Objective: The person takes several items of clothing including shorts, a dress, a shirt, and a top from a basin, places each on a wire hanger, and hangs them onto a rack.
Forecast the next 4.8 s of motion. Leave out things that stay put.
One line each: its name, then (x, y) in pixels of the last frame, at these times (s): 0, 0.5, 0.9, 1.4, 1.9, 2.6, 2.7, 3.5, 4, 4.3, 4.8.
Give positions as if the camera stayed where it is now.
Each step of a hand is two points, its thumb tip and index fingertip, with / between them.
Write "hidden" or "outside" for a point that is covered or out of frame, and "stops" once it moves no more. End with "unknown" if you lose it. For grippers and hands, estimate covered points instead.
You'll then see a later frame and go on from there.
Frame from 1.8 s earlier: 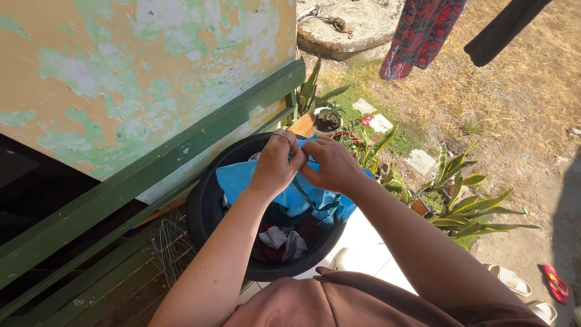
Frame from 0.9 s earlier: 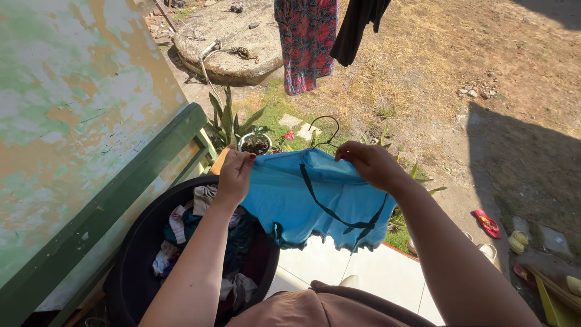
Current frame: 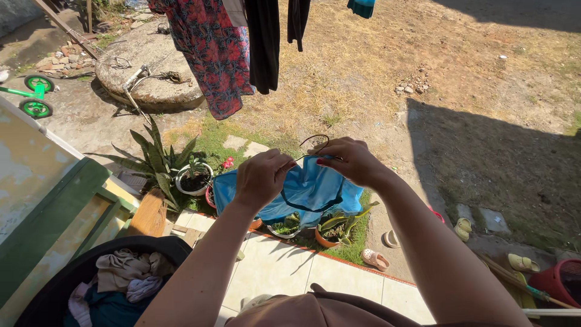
blue garment with dark ruffled trim: (300, 195) (311, 159) (310, 102) (351, 4) outside outside outside outside outside outside hidden
black wire hanger: (313, 154) (321, 91) (320, 48) outside outside outside outside outside outside outside hidden
left hand: (291, 163)/(288, 163) (274, 129)/(267, 115) (269, 77)/(267, 84) outside outside outside outside outside outside outside (191, 75)/(190, 70)
right hand: (321, 162)/(314, 149) (362, 114)/(359, 124) (370, 108)/(366, 113) outside outside outside outside outside outside outside (193, 76)/(192, 60)

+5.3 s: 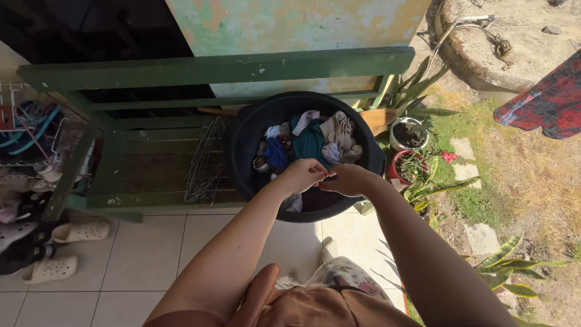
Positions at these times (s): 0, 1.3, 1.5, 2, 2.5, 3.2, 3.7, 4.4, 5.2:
purple wire hanger: hidden hidden hidden (216, 146) (197, 131) (308, 123) (342, 132) (325, 105) (302, 70)
maroon shorts with white lining: (307, 200) (307, 200) (307, 200) (307, 200) (307, 200) (307, 200) (307, 194) (292, 168) (283, 135)
left hand: (327, 174)/(327, 174) (207, 172)/(207, 167) (209, 167)/(209, 163) (193, 172)/(183, 168) (147, 155)/(151, 152) (285, 165)/(287, 171) (299, 183)/(283, 177) (283, 166)/(293, 155) (280, 123)/(285, 114)
right hand: (321, 189)/(328, 175) (243, 183)/(244, 182) (241, 186)/(241, 186) (222, 159)/(225, 157) (189, 144)/(193, 147) (298, 150)/(305, 138) (348, 157)/(345, 154) (329, 137)/(330, 130) (301, 116)/(301, 114)

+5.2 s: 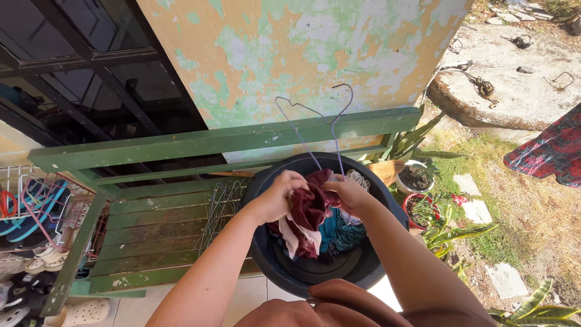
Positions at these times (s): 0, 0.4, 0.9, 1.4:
purple wire hanger: (320, 136) (383, 94) (412, 100) (408, 181)
maroon shorts with white lining: (306, 211) (317, 190) (321, 183) (317, 222)
left hand: (302, 198)/(308, 188) (258, 175)/(277, 181) (257, 158)/(251, 139) (281, 192)/(285, 196)
right hand: (323, 186)/(322, 183) (364, 160)/(358, 139) (381, 164)/(376, 151) (394, 217)/(400, 214)

